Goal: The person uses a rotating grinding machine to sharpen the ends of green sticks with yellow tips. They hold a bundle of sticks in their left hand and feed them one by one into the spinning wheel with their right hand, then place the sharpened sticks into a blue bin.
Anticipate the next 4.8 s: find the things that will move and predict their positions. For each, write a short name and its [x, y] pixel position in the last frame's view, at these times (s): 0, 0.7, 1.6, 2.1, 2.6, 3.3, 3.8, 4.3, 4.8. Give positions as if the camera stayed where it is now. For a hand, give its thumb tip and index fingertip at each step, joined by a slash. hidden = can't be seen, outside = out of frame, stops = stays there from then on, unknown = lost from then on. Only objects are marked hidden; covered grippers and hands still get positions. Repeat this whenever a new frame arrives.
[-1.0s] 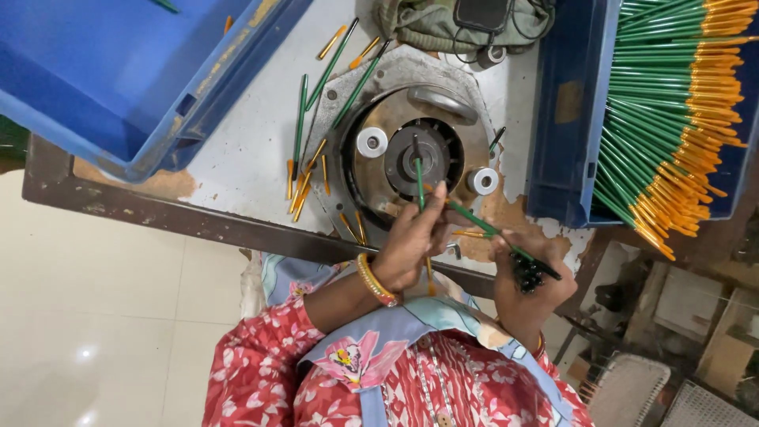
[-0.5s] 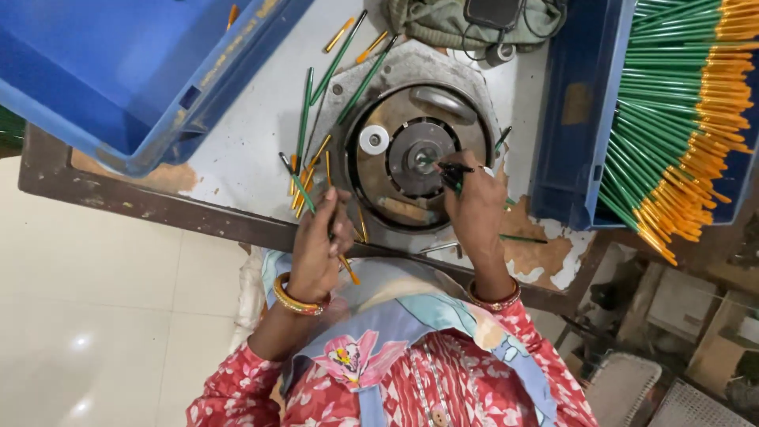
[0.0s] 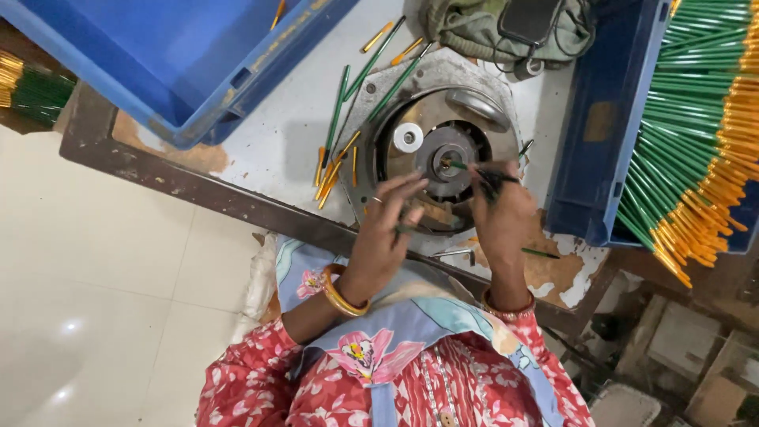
bundle of green sticks with black ends: [490, 185] [471, 255] [507, 242] [547, 236] [536, 248] [539, 261] [542, 271] [570, 286] [483, 189]
small bunch of yellow-tipped green sticks: [403, 228] [291, 176] [392, 207] [407, 212] [406, 213] [415, 211] [410, 206] [441, 216] [347, 216]
green stick with yellow tip: hidden hidden hidden [503, 213] [498, 222] [493, 228] [489, 224] [510, 234] [462, 175]
left hand: [416, 207]/[423, 185] [317, 176]/[296, 170] [413, 191]/[424, 197] [426, 193]/[437, 207] [424, 193]/[438, 211] [442, 194]/[456, 206] [439, 185]/[439, 189] [457, 192]/[466, 209] [365, 196]/[373, 201]
right hand: [474, 184]/[485, 173] [471, 241]/[461, 239] [531, 207]/[518, 206] [556, 211]/[552, 210] [545, 226]/[545, 223] [520, 247]/[525, 244] [520, 252]/[523, 249] [549, 252]/[557, 252] [473, 182]/[479, 176]

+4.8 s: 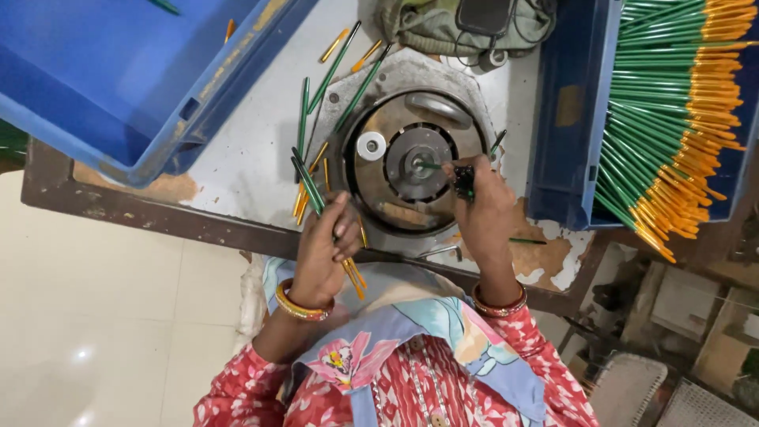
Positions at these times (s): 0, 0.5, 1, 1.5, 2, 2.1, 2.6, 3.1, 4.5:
bundle of green sticks with black ends: [464, 180] [464, 177] [465, 248] [471, 246] [519, 240] [522, 247] [522, 251] [452, 187] [466, 242]
small bunch of yellow-tipped green sticks: [326, 221] [340, 213] [295, 202] [291, 202] [287, 205] [340, 206] [375, 211] [399, 217] [307, 177]
green stick with yellow tip: hidden hidden hidden hidden [469, 221] [474, 222] [463, 218] [438, 173] hidden
left hand: [342, 198]/[351, 203] [360, 198]/[378, 188] [336, 200]/[322, 202] [305, 201]/[286, 194] [324, 191]/[323, 193] [361, 190]/[366, 204] [397, 195]/[412, 209] [421, 200]/[426, 212] [319, 179]/[305, 165]
right hand: [453, 174]/[458, 168] [455, 165]/[471, 164] [477, 219]/[466, 217] [470, 227]/[460, 225] [518, 213]/[507, 214] [524, 223]/[516, 222] [512, 233]/[510, 231] [452, 195]/[458, 168] [467, 224]/[450, 224]

